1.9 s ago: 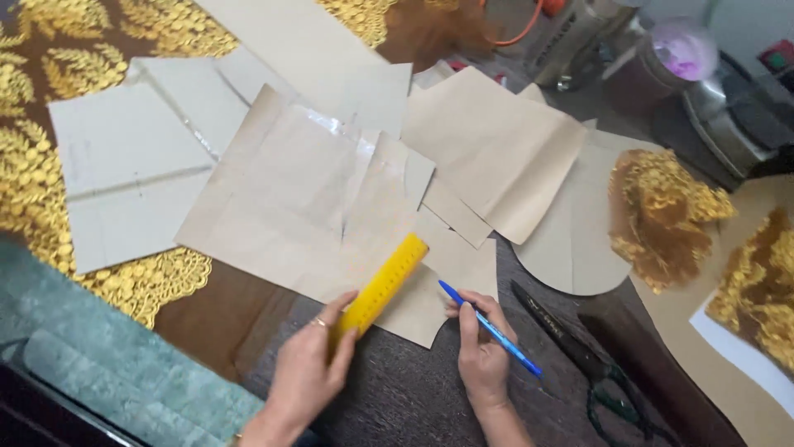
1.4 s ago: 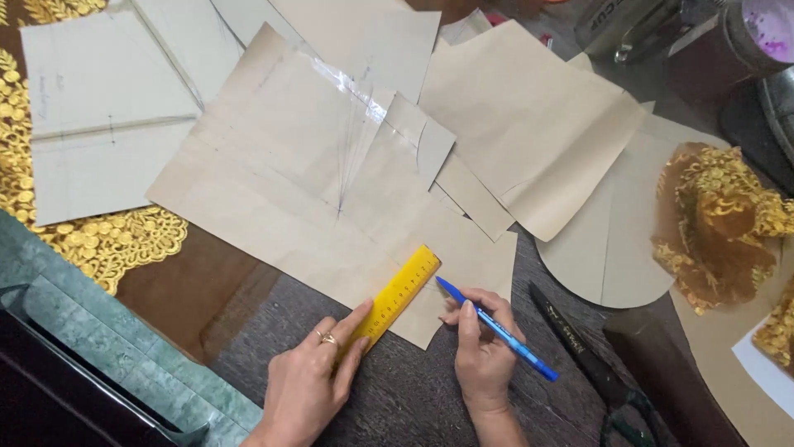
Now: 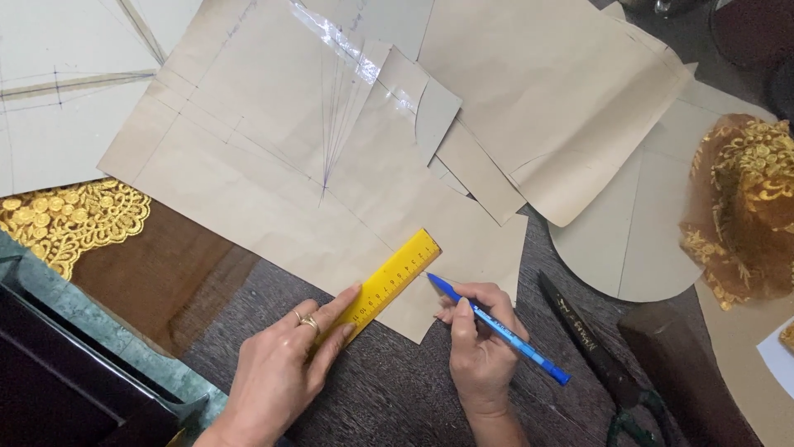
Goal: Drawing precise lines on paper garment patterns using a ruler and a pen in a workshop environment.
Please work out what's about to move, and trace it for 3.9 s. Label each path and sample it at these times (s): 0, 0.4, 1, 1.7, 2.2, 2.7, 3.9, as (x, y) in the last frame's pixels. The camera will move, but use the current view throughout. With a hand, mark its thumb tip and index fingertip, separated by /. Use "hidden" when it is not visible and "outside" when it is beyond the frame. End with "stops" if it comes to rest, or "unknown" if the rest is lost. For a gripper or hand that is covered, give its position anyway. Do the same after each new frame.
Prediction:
yellow ruler: (372, 296) (374, 295) (370, 295) (223, 193) (336, 219) (331, 216) (331, 211)
blue ballpoint pen: (499, 328) (490, 328) (496, 326) (444, 358) (458, 349) stops
left hand: (345, 331)/(352, 285) (347, 331)/(352, 285) (339, 330)/(348, 286) (109, 113)/(100, 127) (237, 171)/(237, 153) (302, 219)/(330, 196) (290, 205)/(323, 193)
right hand: (462, 302)/(454, 290) (454, 303)/(446, 291) (463, 301)/(457, 285) (380, 354)/(420, 305) (421, 324)/(445, 303) (418, 322)/(445, 302) (427, 320)/(452, 301)

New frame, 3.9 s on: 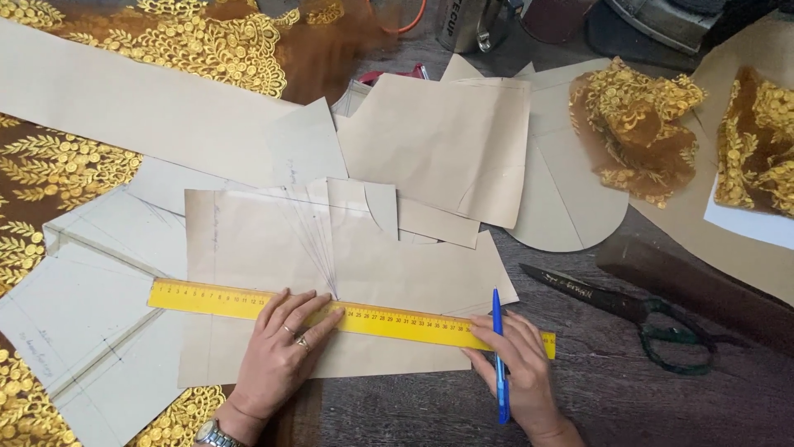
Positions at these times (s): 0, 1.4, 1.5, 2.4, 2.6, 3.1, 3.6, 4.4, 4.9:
blue ballpoint pen: (500, 356) (499, 357) (499, 356) (498, 355) (499, 356) (511, 353) (514, 316) (414, 291) (381, 287)
left hand: (322, 332)/(341, 310) (316, 329)/(340, 309) (319, 329)/(340, 309) (356, 359)/(363, 315) (384, 389)/(387, 319) (396, 398)/(407, 323) (400, 399)/(409, 322) (403, 397)/(413, 322) (404, 394)/(399, 334)
right hand: (465, 351)/(473, 328) (464, 350)/(474, 329) (464, 349)/(473, 328) (463, 349)/(472, 329) (463, 349)/(472, 330) (485, 342)/(486, 316) (483, 316)/(472, 305) (386, 293)/(381, 297) (354, 291)/(354, 295)

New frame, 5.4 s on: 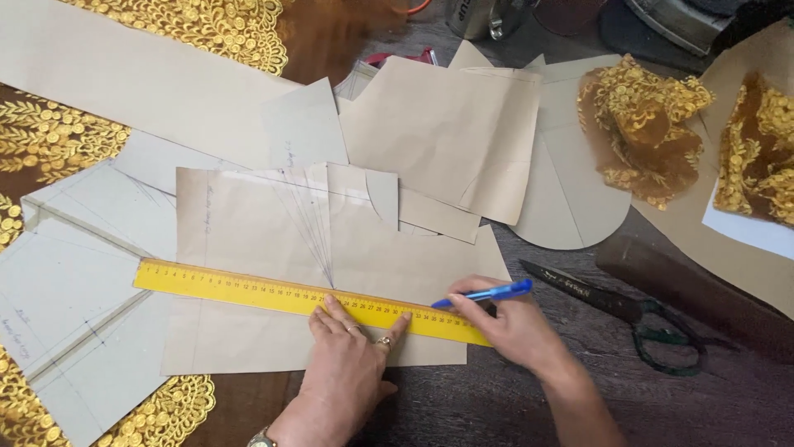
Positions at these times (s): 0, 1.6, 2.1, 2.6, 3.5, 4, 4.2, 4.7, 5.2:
yellow ruler: (349, 308) (624, 198) (652, 254) (649, 242) stops
blue ballpoint pen: (484, 294) (644, 301) (683, 284) (572, 219) (555, 216) stops
tan paper bodice pattern with taped dart: (331, 273) (331, 273) (331, 273) (331, 273) (331, 279) (344, 322) (355, 334) (400, 337) (400, 338)
right hand: (454, 297)/(448, 301) (613, 283)/(647, 272) (642, 271)/(680, 256) (568, 239)/(560, 198) (521, 294)/(527, 287) (548, 333)/(543, 331) (574, 343)/(559, 343) (570, 347)/(577, 331) (576, 358)/(580, 338)

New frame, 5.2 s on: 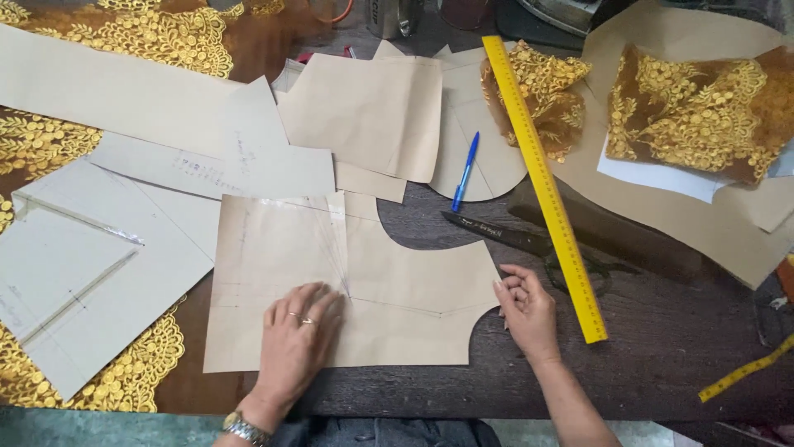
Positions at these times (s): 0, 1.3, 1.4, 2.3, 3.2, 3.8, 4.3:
left hand: (331, 320)/(332, 291) (358, 322)/(346, 293) stops
right hand: (497, 287)/(501, 271) (507, 279)/(500, 272) stops

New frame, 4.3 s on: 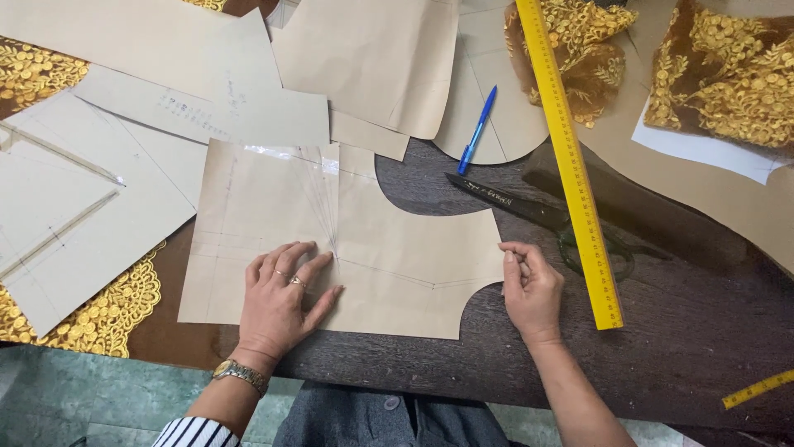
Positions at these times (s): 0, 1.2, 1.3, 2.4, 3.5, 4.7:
right hand: (516, 256)/(506, 249) (515, 256)/(506, 249) (516, 256)/(506, 249) (518, 254)/(506, 248) (536, 254)/(516, 247) (553, 244)/(566, 221)

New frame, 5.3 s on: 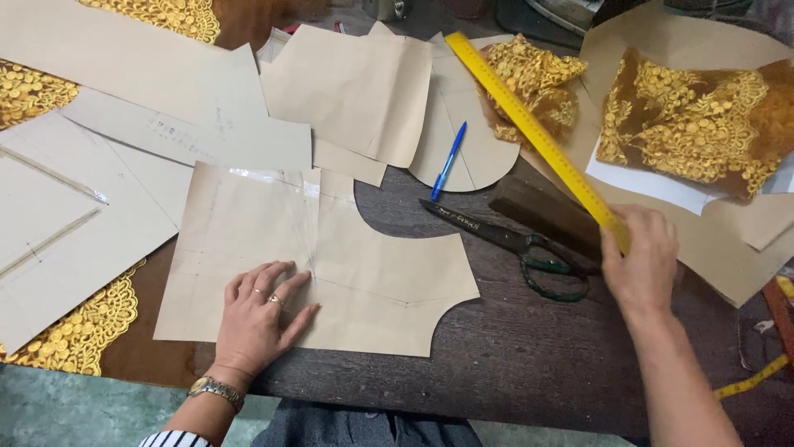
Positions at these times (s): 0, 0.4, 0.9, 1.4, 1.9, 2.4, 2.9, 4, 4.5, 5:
left hand: (315, 307)/(306, 275) (314, 307)/(304, 275) (314, 306)/(304, 274) (314, 305)/(304, 273) (313, 303)/(302, 272) (311, 300)/(302, 269) (312, 300)/(304, 269) (365, 319)/(340, 293) (367, 321)/(343, 294) (360, 324)/(345, 296)
right hand: (602, 233)/(606, 212) (545, 281)/(540, 242) (532, 288)/(530, 241) (523, 297)/(522, 254) (522, 295)/(523, 255) (521, 285)/(523, 251) (523, 285)/(525, 251) (529, 275)/(526, 242) stops

